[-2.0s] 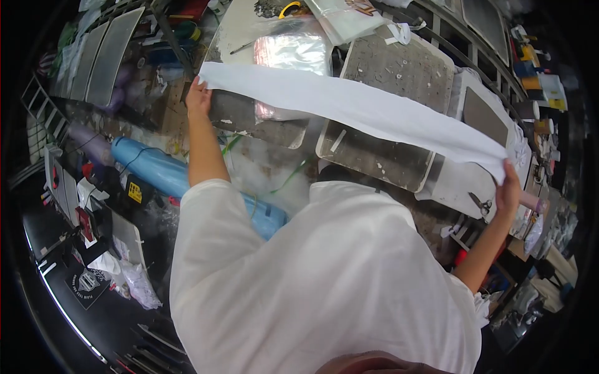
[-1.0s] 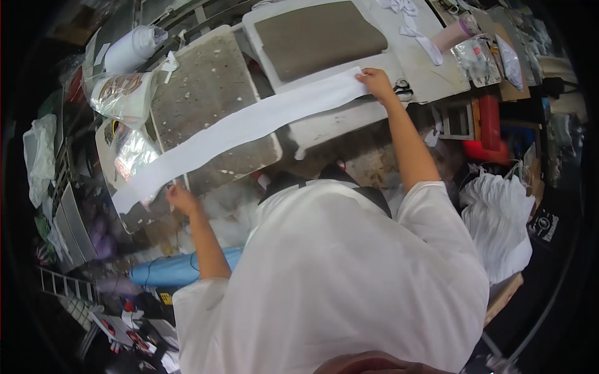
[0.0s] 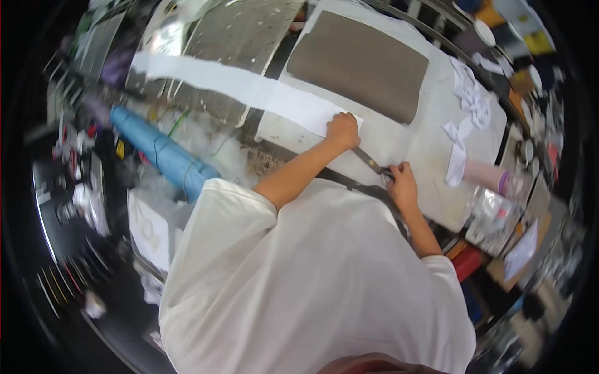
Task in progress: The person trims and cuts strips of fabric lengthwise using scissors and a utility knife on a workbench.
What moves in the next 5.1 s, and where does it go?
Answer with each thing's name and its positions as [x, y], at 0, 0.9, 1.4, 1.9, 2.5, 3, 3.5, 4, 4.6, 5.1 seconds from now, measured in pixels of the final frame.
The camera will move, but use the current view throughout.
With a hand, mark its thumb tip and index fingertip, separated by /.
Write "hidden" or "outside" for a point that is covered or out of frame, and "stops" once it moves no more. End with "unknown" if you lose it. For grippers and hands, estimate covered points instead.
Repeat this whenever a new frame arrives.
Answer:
long white fabric strip: [248, 88] [288, 113] [308, 123] [308, 123] [309, 125] [310, 128] [308, 127] [307, 129] [309, 133] [306, 135]
large metal scissors: [376, 167] [423, 198] [428, 199] [429, 197] [416, 193] [406, 187] [404, 187] [398, 184] [397, 184] [392, 180]
left hand: [355, 137]/[346, 122] [375, 159]/[372, 155] [369, 178]/[367, 180] [374, 167]/[371, 165] [373, 172]/[374, 169] [373, 173]/[375, 171] [373, 174]/[375, 171] [373, 176]/[375, 174] stops
right hand: [394, 180]/[392, 167] [439, 204]/[435, 193] [443, 215]/[437, 203] [440, 204]/[427, 203] [424, 201]/[412, 198] [413, 197]/[404, 193] [411, 199]/[404, 194] [403, 196]/[398, 191] [402, 195]/[398, 191] [397, 191]/[396, 187]

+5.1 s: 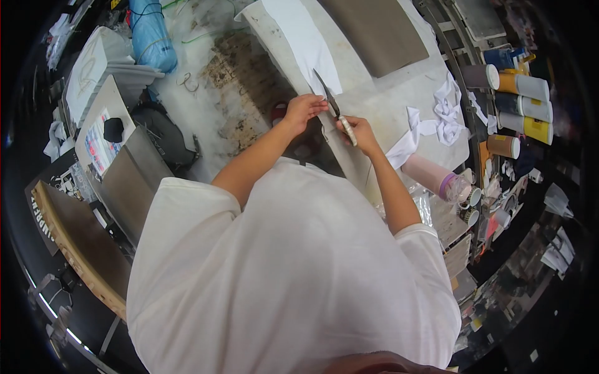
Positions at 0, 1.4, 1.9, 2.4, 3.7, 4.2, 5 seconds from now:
long white fabric strip: [288, 14] [288, 13] [287, 13] [284, 10] [276, 8] [274, 5] [267, 2]
large metal scissors: [336, 110] [334, 107] [332, 104] [330, 99] [319, 89] [313, 80] [308, 74]
left hand: [320, 96]/[321, 100] [316, 90]/[312, 87] [321, 92]/[311, 79] [321, 92]/[310, 78] [315, 99]/[306, 84] [314, 100]/[304, 84] [311, 104]/[302, 87]
right hand: [336, 122]/[335, 123] [336, 118]/[329, 122] [332, 116]/[332, 120] [331, 107]/[327, 115] [318, 96]/[319, 109] [312, 90]/[313, 98] [306, 82]/[308, 89]

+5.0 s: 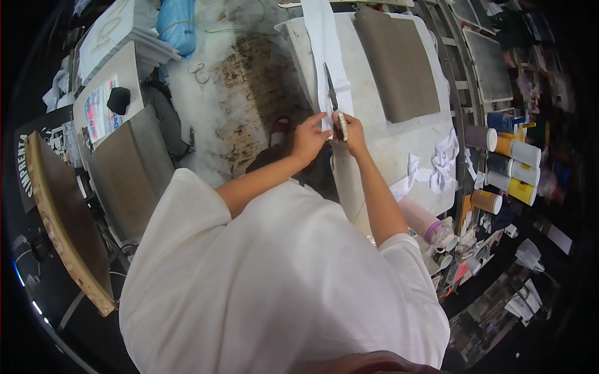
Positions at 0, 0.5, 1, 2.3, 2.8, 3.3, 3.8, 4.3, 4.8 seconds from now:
long white fabric strip: [320, 25] [318, 22] [316, 20] [309, 13] [309, 10] [307, 2] outside outside outside
large metal scissors: [335, 105] [333, 95] [332, 87] [324, 67] [320, 57] [321, 50] [325, 48] [321, 38] [326, 38]
left hand: [330, 134]/[326, 116] [330, 135]/[326, 116] [329, 136]/[325, 116] [328, 141]/[324, 121] [328, 144]/[327, 124] [329, 148]/[326, 128] [310, 85]/[306, 91] [306, 35]/[303, 36] [310, 38]/[304, 39]
right hand: [332, 113]/[330, 118] [331, 106]/[331, 111] [331, 96]/[329, 107] [324, 75]/[326, 87] [323, 64]/[325, 82] [320, 60]/[320, 69] [323, 58]/[322, 75] [320, 57]/[319, 72] [321, 55]/[320, 71]

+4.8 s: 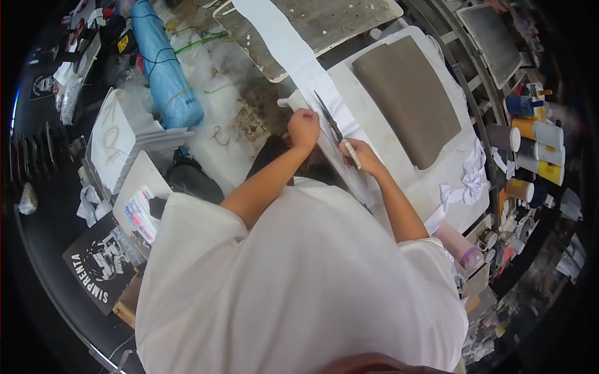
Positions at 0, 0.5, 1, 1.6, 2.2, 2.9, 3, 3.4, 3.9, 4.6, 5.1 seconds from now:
long white fabric strip: [301, 65] [305, 70] [305, 70] [299, 64] [304, 61] [312, 50] [316, 48] [313, 36] [303, 8] outside outside
large metal scissors: [338, 134] [336, 129] [335, 129] [332, 121] [332, 123] [333, 128] [332, 127] [339, 130] [350, 137] stops
left hand: [317, 114]/[313, 116] [319, 114]/[317, 118] [319, 115]/[319, 116] [319, 116]/[321, 117] [316, 116]/[318, 118] [299, 74]/[299, 76] [299, 74]/[299, 77] [284, 43]/[284, 47] outside outside outside
right hand: [338, 145]/[340, 154] [335, 137]/[340, 150] [335, 141]/[337, 145] [332, 131]/[332, 139] [331, 132]/[331, 141] [339, 141]/[348, 130] [344, 142]/[352, 135] [355, 129]/[361, 125] [292, 26]/[300, 25] outside outside

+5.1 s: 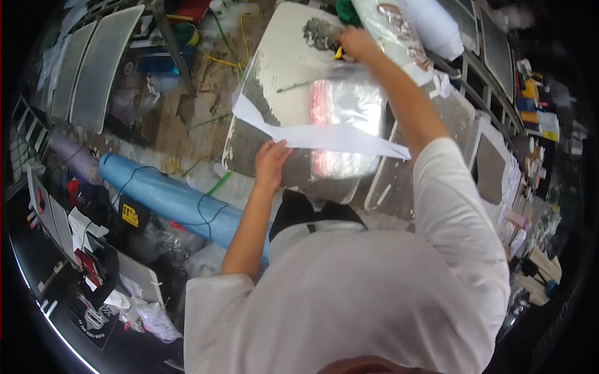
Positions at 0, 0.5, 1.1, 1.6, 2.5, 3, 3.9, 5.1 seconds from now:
long white fabric strip: [374, 146] [384, 163] [390, 173] [393, 172] [387, 183] [388, 187] [391, 187] [418, 191]
yellow-handled metal tool: [339, 51] [376, 93] [416, 150] [432, 202] [425, 211] [328, 179] [329, 166] [331, 176]
left hand: [281, 143]/[279, 141] [257, 143]/[258, 139] [335, 177]/[336, 167] [318, 150]/[313, 139] [269, 160]/[268, 149] [295, 147]/[287, 142] [318, 155]/[315, 152] [448, 233]/[446, 233]
right hand: [345, 44]/[337, 40] [432, 28]/[436, 17] [418, 159]/[419, 149] [431, 204]/[435, 201] [424, 215]/[425, 214] [337, 191]/[336, 182] [339, 188]/[343, 178] [477, 226]/[475, 219]

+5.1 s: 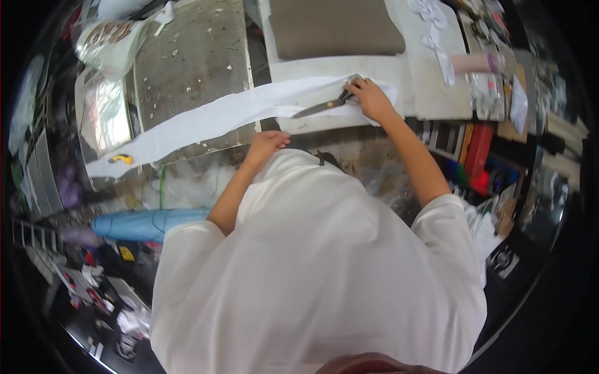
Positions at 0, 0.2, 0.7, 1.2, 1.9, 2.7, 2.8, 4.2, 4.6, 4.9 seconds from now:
large metal scissors: [335, 103] [335, 102] [377, 104] [338, 95] [310, 105] [302, 112] [301, 110] [272, 115] stops
left hand: [283, 136]/[287, 137] [295, 129]/[298, 131] [304, 113]/[298, 122] [300, 116]/[289, 117] [303, 120]/[285, 117] [302, 124]/[285, 120] [302, 124]/[285, 121] [303, 129]/[284, 126] stops
right hand: [361, 98]/[348, 89] [360, 93]/[347, 88] [392, 98]/[382, 98] [358, 97]/[348, 102] [320, 104]/[322, 112] [313, 116]/[318, 117] [313, 115]/[317, 116] [287, 122]/[289, 120] [283, 125]/[281, 118] [281, 127]/[280, 120]

